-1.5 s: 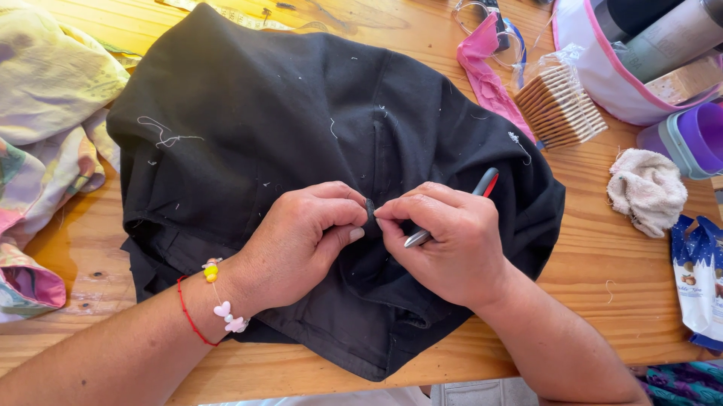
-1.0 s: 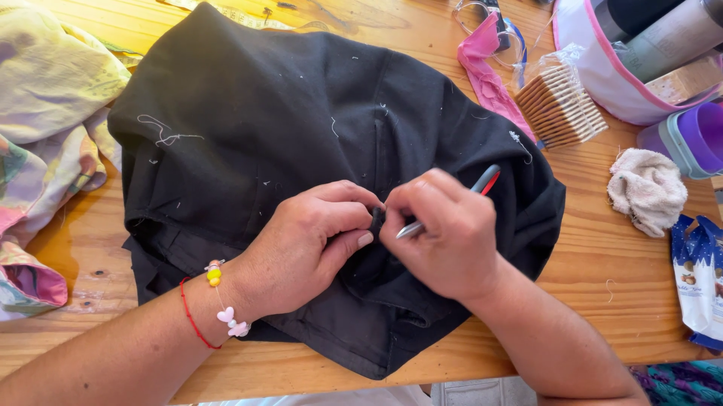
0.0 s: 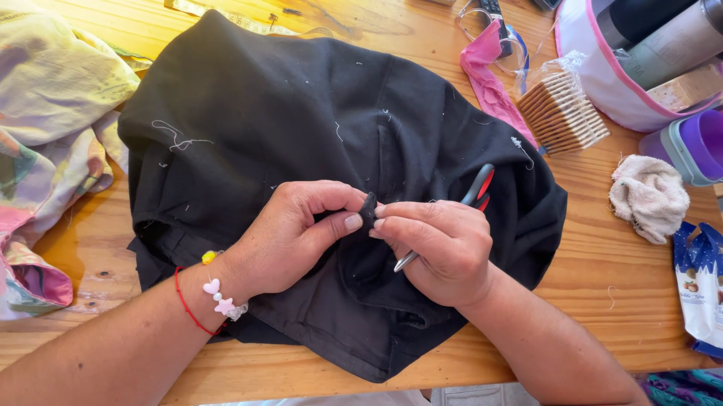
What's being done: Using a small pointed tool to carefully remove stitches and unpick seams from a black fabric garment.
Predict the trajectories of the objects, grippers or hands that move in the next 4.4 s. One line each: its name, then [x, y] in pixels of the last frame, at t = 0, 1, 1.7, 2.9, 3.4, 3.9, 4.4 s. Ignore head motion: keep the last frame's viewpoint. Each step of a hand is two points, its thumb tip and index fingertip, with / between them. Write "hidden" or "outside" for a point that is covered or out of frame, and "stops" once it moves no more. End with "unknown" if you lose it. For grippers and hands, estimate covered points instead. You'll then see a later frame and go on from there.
scissors with red and grey handles: [450, 219] [446, 217] [465, 211] [460, 226] [460, 229] [463, 232] [473, 223]
left hand: [364, 218]/[376, 225] [363, 216]/[363, 231] [359, 214]/[361, 231] [358, 221]/[350, 234] [357, 225]/[347, 237] [355, 228]/[346, 237] [362, 222]/[357, 236]
right hand: [394, 219]/[378, 228] [373, 220]/[376, 210] [374, 225]/[409, 163] [381, 224]/[391, 228] [382, 228]/[393, 233] [381, 232]/[394, 236] [405, 201]/[393, 178]

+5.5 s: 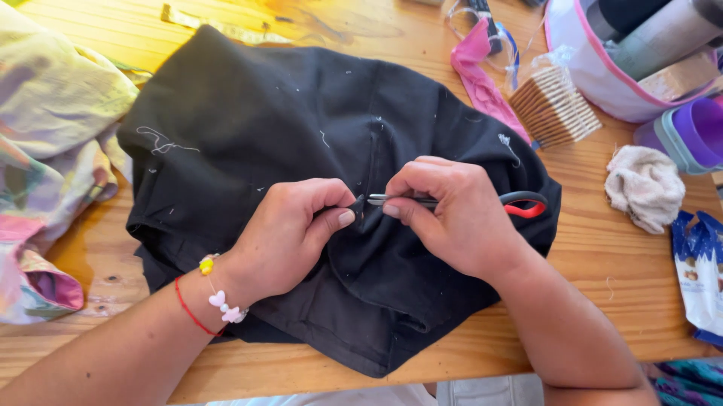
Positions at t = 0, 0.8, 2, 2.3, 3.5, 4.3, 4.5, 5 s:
black fabric garment: [334, 173] [331, 147] stops
scissors with red and grey handles: [463, 208] [432, 180] [433, 178] [433, 181] [439, 179] [436, 178] [439, 176] [444, 180]
left hand: [348, 206]/[349, 222] [332, 182]/[331, 194] [328, 182]/[333, 195] [330, 182]/[334, 195] [332, 187]/[342, 200] [335, 188]/[341, 201] [338, 191]/[346, 200] [339, 191]/[347, 193]
right hand: [386, 199]/[391, 207] [347, 178]/[360, 193] [344, 178]/[353, 189] [343, 179]/[354, 191] [351, 181]/[358, 191] [345, 176]/[358, 190] [352, 176]/[369, 187] [353, 182]/[368, 192]

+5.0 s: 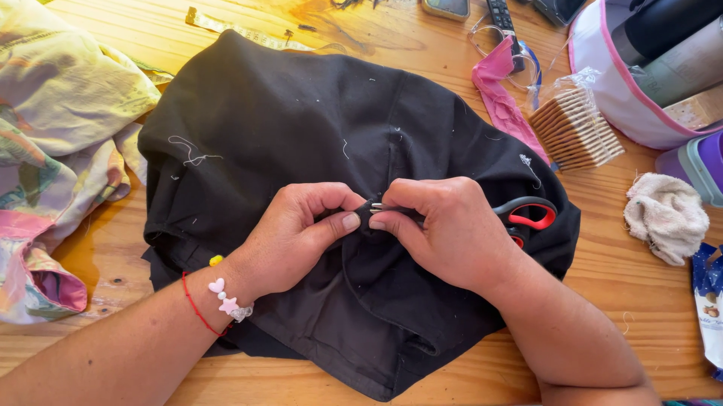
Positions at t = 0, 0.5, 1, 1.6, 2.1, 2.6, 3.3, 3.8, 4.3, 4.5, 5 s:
scissors with red and grey handles: [469, 215] [470, 217] [472, 211] [469, 216] [464, 215] [449, 214] [465, 219] [466, 222] [454, 215] [460, 211] [449, 244]
left hand: [361, 218]/[369, 220] [362, 219]/[371, 220] [359, 217]/[366, 219] [358, 215]/[372, 216] [360, 217]/[368, 219] [357, 222]/[356, 226] [353, 216]/[343, 235] [356, 222]/[349, 236] [364, 225]/[359, 238] [350, 199]/[346, 218] [336, 217]/[335, 211]
right hand: [376, 210]/[390, 222] [378, 214]/[387, 224] [379, 204]/[398, 213] [373, 213]/[387, 223] [371, 211]/[384, 215] [369, 210]/[373, 213] [377, 215]/[386, 220] [374, 216]/[392, 225] [369, 208]/[388, 222] [356, 234]/[392, 203] [330, 308]/[371, 219]

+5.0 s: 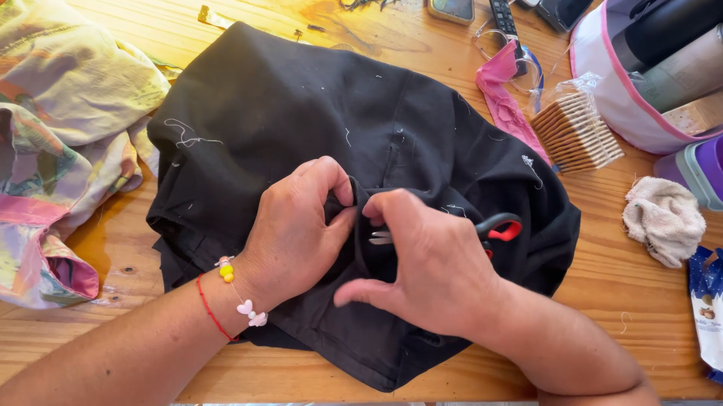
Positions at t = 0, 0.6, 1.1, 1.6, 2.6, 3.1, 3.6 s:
black fabric garment: [359, 177] [365, 189] [365, 189] [365, 192] [361, 187] stops
scissors with red and grey handles: [452, 239] [479, 189] [475, 199] [473, 199] [451, 200] [449, 197] [454, 194]
left hand: [342, 211]/[342, 206] [363, 207]/[370, 210] [358, 195]/[353, 203] [359, 193]/[361, 205] [361, 196]/[371, 185] [362, 197]/[372, 186] [362, 200]/[374, 193]
right hand: [335, 300]/[376, 214] [422, 179]/[420, 171] [424, 185]/[419, 186] [421, 183]/[415, 187] [386, 198]/[375, 194] [382, 197]/[376, 195] [383, 192]/[378, 186]

